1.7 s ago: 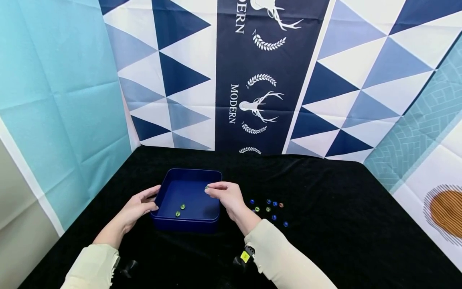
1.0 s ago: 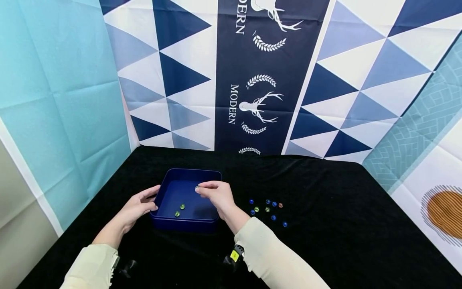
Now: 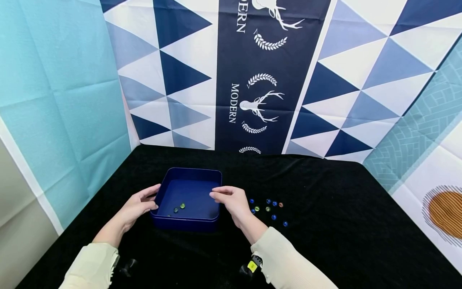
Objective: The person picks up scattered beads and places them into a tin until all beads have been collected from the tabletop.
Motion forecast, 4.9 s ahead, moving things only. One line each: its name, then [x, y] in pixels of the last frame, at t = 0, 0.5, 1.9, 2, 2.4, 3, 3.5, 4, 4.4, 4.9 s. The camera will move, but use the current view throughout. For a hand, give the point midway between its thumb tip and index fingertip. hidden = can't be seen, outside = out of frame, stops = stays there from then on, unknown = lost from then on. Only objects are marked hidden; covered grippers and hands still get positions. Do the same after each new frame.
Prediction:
blue glass bead: [285, 224] [285, 224] [285, 224] [285, 224] [285, 224] [285, 224] [284, 224] [283, 220] [279, 212] [271, 204]
right hand: [219, 192] [231, 198] [273, 204] [276, 204] [285, 205] [291, 214] [290, 224] [289, 221] [285, 213] [278, 204]

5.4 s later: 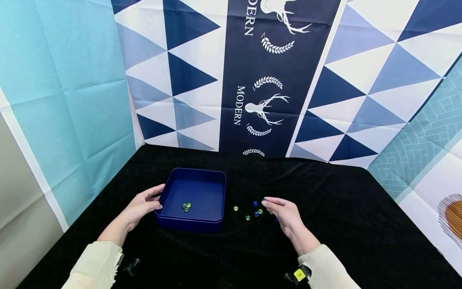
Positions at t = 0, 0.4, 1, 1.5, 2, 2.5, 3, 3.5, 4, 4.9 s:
blue glass bead: [263, 200] [255, 195] [238, 191] [224, 187] [212, 185] [204, 185] [181, 209] stops
right hand: [271, 200] [262, 196] [246, 191] [231, 189] [219, 186] [212, 185] [214, 187] [224, 191] [232, 197] [249, 201]

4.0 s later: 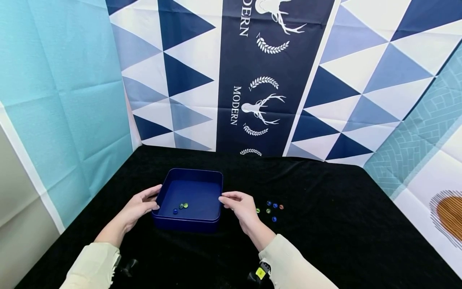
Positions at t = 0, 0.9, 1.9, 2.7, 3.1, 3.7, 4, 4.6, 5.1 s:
orange glass bead: [281, 207] [281, 207] [281, 207] [281, 207] [281, 206] [282, 203] [280, 201] [273, 197] [265, 193]
right hand: [229, 197] [246, 201] [276, 204] [287, 200] [289, 207] [290, 205] [287, 202] [280, 197] [273, 193]

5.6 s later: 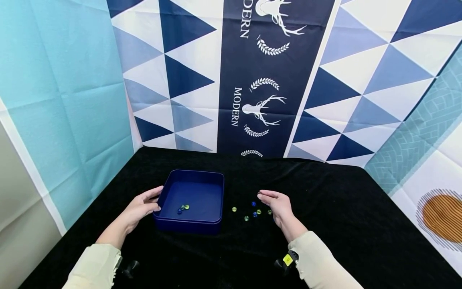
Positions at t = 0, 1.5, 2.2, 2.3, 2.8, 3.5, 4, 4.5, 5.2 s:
orange glass bead: [259, 193] [242, 189] [229, 187] [226, 187] [218, 185] [208, 186] [202, 186] [194, 190] [183, 211]
right hand: [267, 193] [250, 189] [237, 187] [235, 187] [226, 185] [215, 186] [209, 185] [205, 185] [214, 191]

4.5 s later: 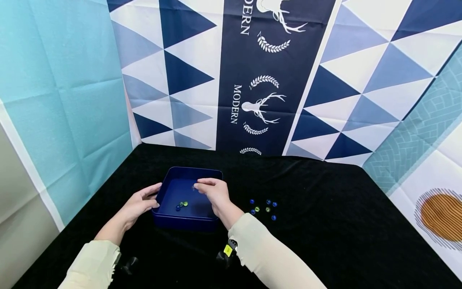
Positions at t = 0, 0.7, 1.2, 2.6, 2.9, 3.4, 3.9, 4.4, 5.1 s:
orange glass bead: [194, 188] [182, 208] stops
right hand: [204, 182] [213, 188] [223, 194] [262, 199] [267, 198] [278, 199] [285, 197] [286, 197] [282, 204]

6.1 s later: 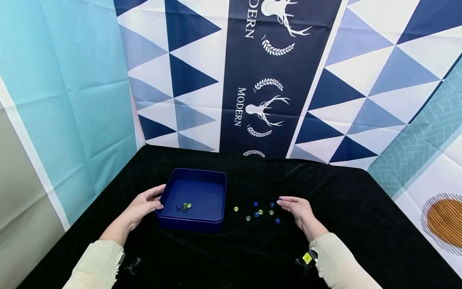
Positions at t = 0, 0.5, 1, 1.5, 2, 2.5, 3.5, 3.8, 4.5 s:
blue glass bead: [279, 199] [275, 197] [270, 194] [264, 193] [253, 191] [244, 189] [226, 187] [219, 185] [211, 184]
right hand: [286, 200] [283, 198] [278, 194] [271, 193] [260, 192] [252, 190] [233, 187] [227, 185] [218, 185]

